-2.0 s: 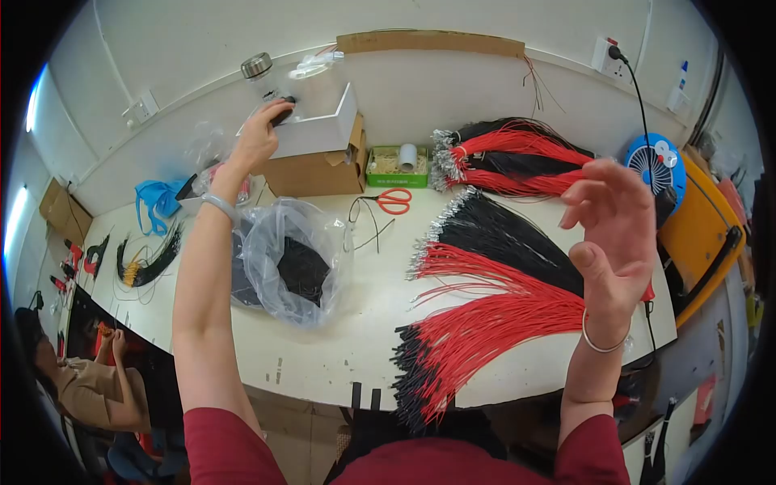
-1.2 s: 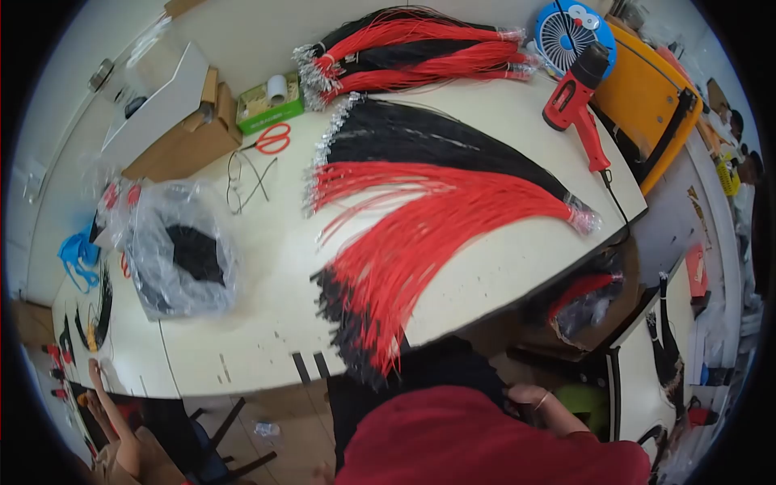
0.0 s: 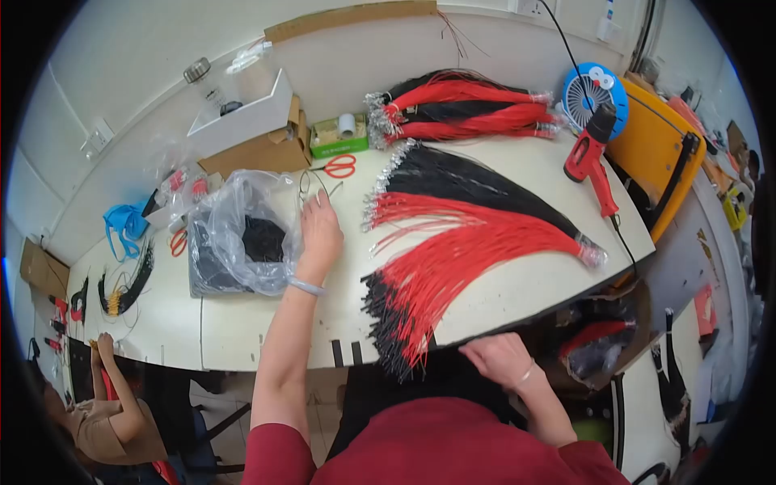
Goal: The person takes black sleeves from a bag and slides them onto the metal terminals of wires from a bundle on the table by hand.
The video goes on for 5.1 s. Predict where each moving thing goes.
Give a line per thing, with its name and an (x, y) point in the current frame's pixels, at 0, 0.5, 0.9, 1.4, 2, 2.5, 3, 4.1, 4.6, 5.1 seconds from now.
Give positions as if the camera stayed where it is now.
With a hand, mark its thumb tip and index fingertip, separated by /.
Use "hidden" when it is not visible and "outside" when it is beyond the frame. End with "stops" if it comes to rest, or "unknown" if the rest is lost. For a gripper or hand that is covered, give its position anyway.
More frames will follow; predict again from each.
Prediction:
eyeglasses: (314, 187) (365, 257) (322, 395) (271, 480) outside hidden hidden hidden hidden hidden
left hand: (322, 220)/(325, 189) (314, 206)/(319, 188) (232, 346)/(245, 337) outside unknown
right hand: (475, 347)/(481, 348) (415, 239)/(417, 200) (333, 397)/(305, 364) outside unknown

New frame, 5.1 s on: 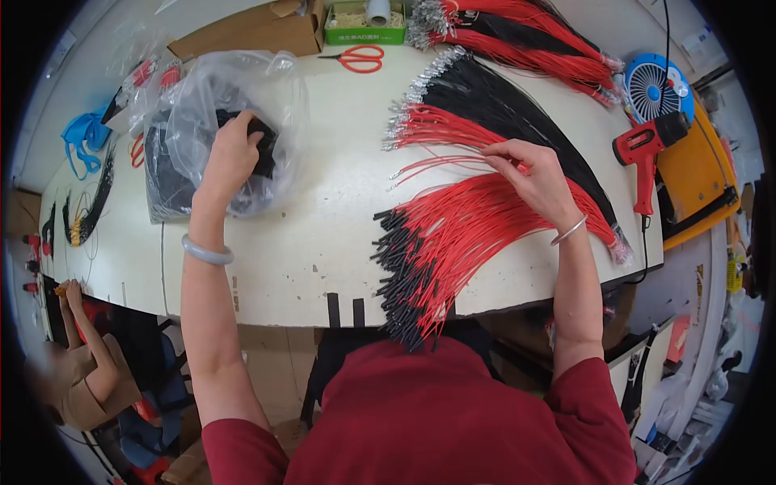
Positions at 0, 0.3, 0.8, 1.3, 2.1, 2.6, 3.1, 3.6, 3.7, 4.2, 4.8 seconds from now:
handful of black sleeves: hidden (244, 142) (241, 140) (236, 148) (376, 191) (377, 197) (375, 187) (372, 182) (371, 182) (374, 183) (368, 177)
left hand: (260, 138)/(254, 124) (247, 125)/(253, 125) (233, 119)/(239, 114) (222, 130)/(226, 124) (390, 157)/(400, 156) (390, 159)/(402, 164) (388, 158)/(399, 172) (397, 170)/(396, 186) (397, 171)/(396, 186) (398, 172)/(398, 186) (392, 159)/(400, 169)
right hand: (493, 161)/(488, 153) (502, 152)/(495, 145) (419, 140)/(427, 143) (435, 155)/(430, 153) (426, 166)/(423, 164) (420, 174)/(418, 170) (422, 175)/(420, 175) (425, 182)/(429, 184) (424, 182)/(428, 183) (422, 184)/(424, 184) (424, 170)/(424, 170)

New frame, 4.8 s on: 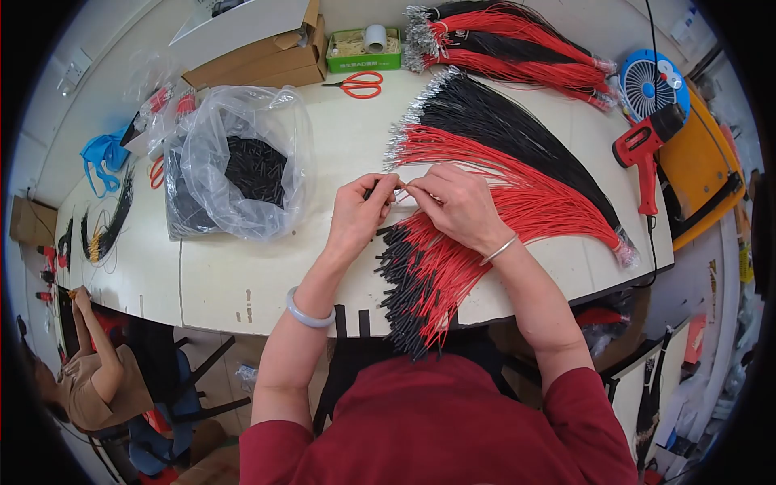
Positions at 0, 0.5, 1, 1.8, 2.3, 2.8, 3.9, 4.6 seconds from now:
handful of black sleeves: (369, 195) (372, 208) (366, 208) (344, 233) (350, 204) (367, 218) (373, 203) (366, 215)
left hand: (390, 178)/(399, 186) (382, 175)/(398, 178) (373, 174)/(388, 180) (366, 236)/(359, 238) (356, 176)/(364, 185) (384, 192)/(391, 189) (394, 189)/(401, 195) (376, 183)/(390, 179)
right hand: (419, 186)/(419, 186) (416, 191)/(414, 190) (416, 192)/(411, 190) (465, 168)/(453, 163) (413, 178)/(414, 175) (414, 194)/(414, 191) (420, 200)/(414, 193) (419, 204)/(411, 191)

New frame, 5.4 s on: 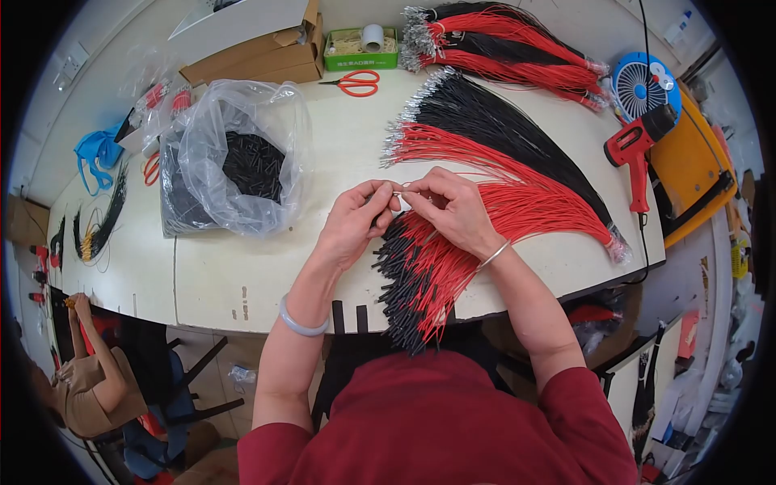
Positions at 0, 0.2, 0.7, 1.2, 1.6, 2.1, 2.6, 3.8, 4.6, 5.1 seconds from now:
handful of black sleeves: (373, 216) (371, 204) (372, 204) (369, 203) (369, 220) (340, 240) (340, 214) (372, 226) (348, 214) (355, 214)
left hand: (388, 188)/(400, 189) (391, 189)/(402, 191) (396, 198)/(401, 200) (393, 194)/(398, 194) (385, 190)/(399, 191) (366, 245)/(358, 250) (350, 187)/(361, 194) (388, 200)/(398, 199) (356, 182)/(362, 174) (363, 179)/(374, 178)
right hand: (413, 199)/(412, 196) (414, 205)/(414, 203) (415, 206)/(419, 205) (417, 199)/(415, 198) (417, 206)/(411, 201) (412, 219)/(411, 215) (412, 225)/(415, 223) (413, 212)/(409, 209) (426, 209)/(423, 203) (409, 196)/(409, 192)

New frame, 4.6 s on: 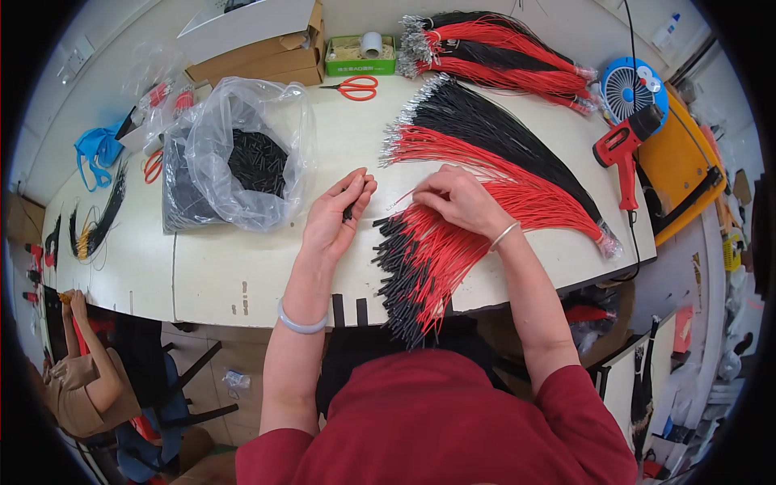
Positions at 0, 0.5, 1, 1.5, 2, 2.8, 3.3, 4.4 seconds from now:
handful of black sleeves: (349, 210) (356, 210) (366, 207) (364, 197) (366, 197) (366, 208) (348, 200) (372, 206)
left hand: (358, 178)/(363, 172) (364, 175)/(374, 176) (378, 177)/(386, 183) (385, 180)/(389, 195) (388, 178)/(393, 189) (369, 174)/(382, 176) (352, 177)/(359, 171) (382, 178)/(387, 178)
right hand: (423, 205)/(421, 199) (407, 192)/(407, 188) (409, 188)/(408, 185) (412, 193)/(412, 190) (412, 189)/(411, 188) (411, 206)/(409, 206) (429, 172)/(436, 168) (409, 180)/(410, 179)

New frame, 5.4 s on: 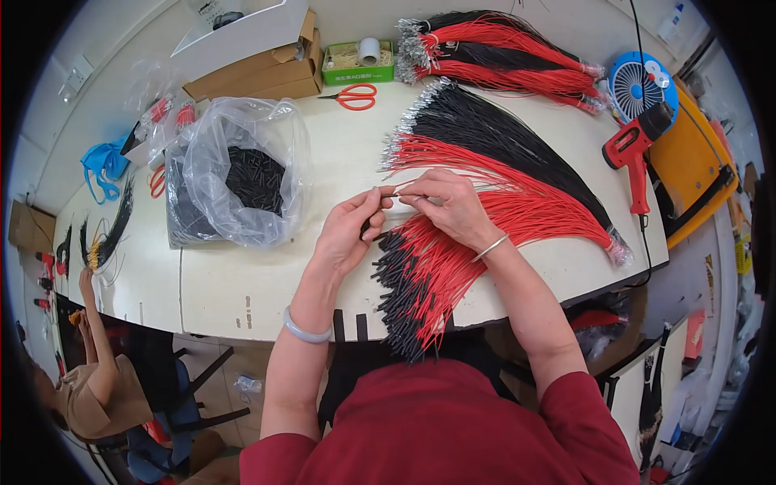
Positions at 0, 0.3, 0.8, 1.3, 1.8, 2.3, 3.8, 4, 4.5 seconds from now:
handful of black sleeves: (366, 224) (361, 222) (353, 217) (375, 212) (385, 214) (384, 213) (385, 214) (382, 210) (365, 207)
left hand: (378, 193)/(390, 190) (367, 191)/(380, 186) (355, 189)/(368, 184) (377, 179)/(389, 182) (392, 182)/(400, 189) (395, 187)/(401, 195) (398, 187)/(407, 187) (394, 182)/(405, 184) (372, 176)/(384, 177)
right hand: (409, 200)/(402, 192) (410, 202)/(403, 196) (424, 200)/(416, 192) (421, 192)/(416, 188) (418, 195)/(414, 189) (418, 198)/(415, 195) (419, 198)/(412, 189) (419, 198)/(411, 189) (426, 195)/(421, 192)

